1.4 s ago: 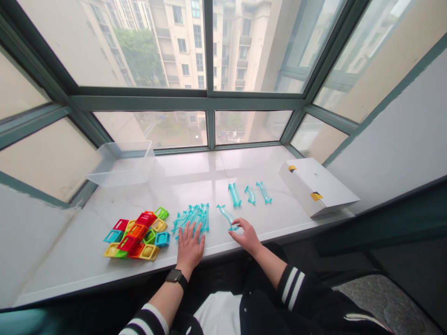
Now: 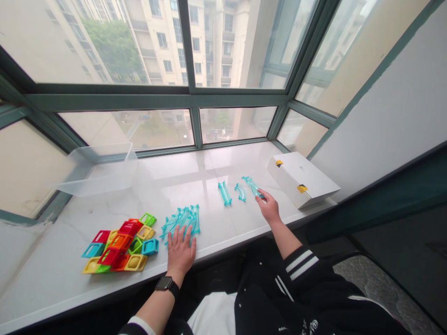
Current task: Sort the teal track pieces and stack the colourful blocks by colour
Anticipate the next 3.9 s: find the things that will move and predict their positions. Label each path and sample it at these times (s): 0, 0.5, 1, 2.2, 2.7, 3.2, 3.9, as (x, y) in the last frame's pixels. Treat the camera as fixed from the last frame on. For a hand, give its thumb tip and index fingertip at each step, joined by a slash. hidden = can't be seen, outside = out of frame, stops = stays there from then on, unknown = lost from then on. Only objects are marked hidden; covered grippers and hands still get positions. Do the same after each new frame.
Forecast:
long wavy teal track piece: (252, 187) (256, 184) (253, 185) (253, 187) (255, 185) (226, 226) (227, 218)
right hand: (257, 197)/(257, 191) (258, 189)/(258, 185) (256, 191)/(256, 187) (256, 195)/(257, 191) (258, 196)/(262, 189) (243, 224)/(233, 212) (219, 236)/(219, 223)

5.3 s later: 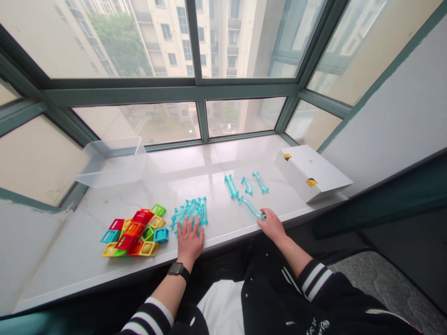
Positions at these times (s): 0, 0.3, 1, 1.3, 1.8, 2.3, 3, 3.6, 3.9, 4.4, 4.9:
long wavy teal track piece: (250, 207) (263, 191) (259, 178) stops
curved teal track piece: hidden hidden hidden hidden hidden hidden hidden (205, 217) (209, 216) (223, 217) (233, 214)
left hand: (201, 229)/(200, 216) (201, 230)/(200, 216) (200, 230)/(200, 217) (200, 230)/(200, 217) (200, 229)/(200, 217) (200, 229)/(200, 217) (198, 231)/(200, 219) (199, 232)/(210, 218) (204, 229)/(215, 215) (207, 230)/(217, 216) (218, 223)/(220, 211)
right hand: (259, 218)/(259, 211) (270, 202)/(273, 199) (263, 185)/(267, 181) (262, 185)/(267, 181) (263, 188)/(268, 183) (255, 200)/(255, 194) (236, 216)/(232, 212) (236, 216)/(233, 213) (232, 220)/(230, 216) (228, 216)/(226, 219) (238, 213)/(235, 217)

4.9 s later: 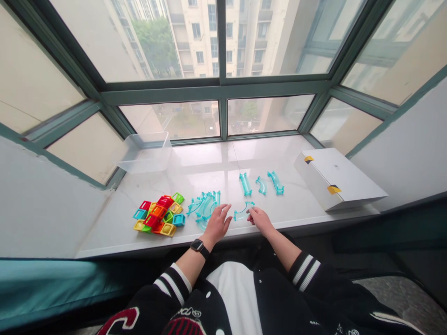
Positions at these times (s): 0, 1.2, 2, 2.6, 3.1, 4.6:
curved teal track piece: (244, 210) (263, 202) (261, 183) stops
left hand: (230, 217)/(232, 206) (261, 217)/(260, 205) (266, 194)/(260, 185) (266, 196)/(259, 187) (266, 197)/(258, 187) (195, 224)/(195, 220)
right hand: (250, 211)/(246, 214) (267, 215)/(264, 211) (267, 192)/(263, 190) (267, 193)/(262, 190) (267, 193)/(262, 190) (265, 203)/(263, 196)

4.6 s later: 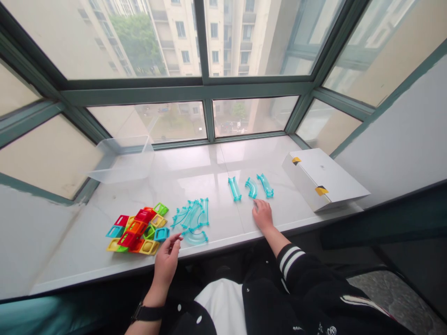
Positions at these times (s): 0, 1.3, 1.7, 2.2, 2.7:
left hand: (180, 240)/(180, 234) (180, 238)/(181, 233) (181, 238)/(183, 233) (191, 247)/(200, 234) (197, 246)/(200, 237)

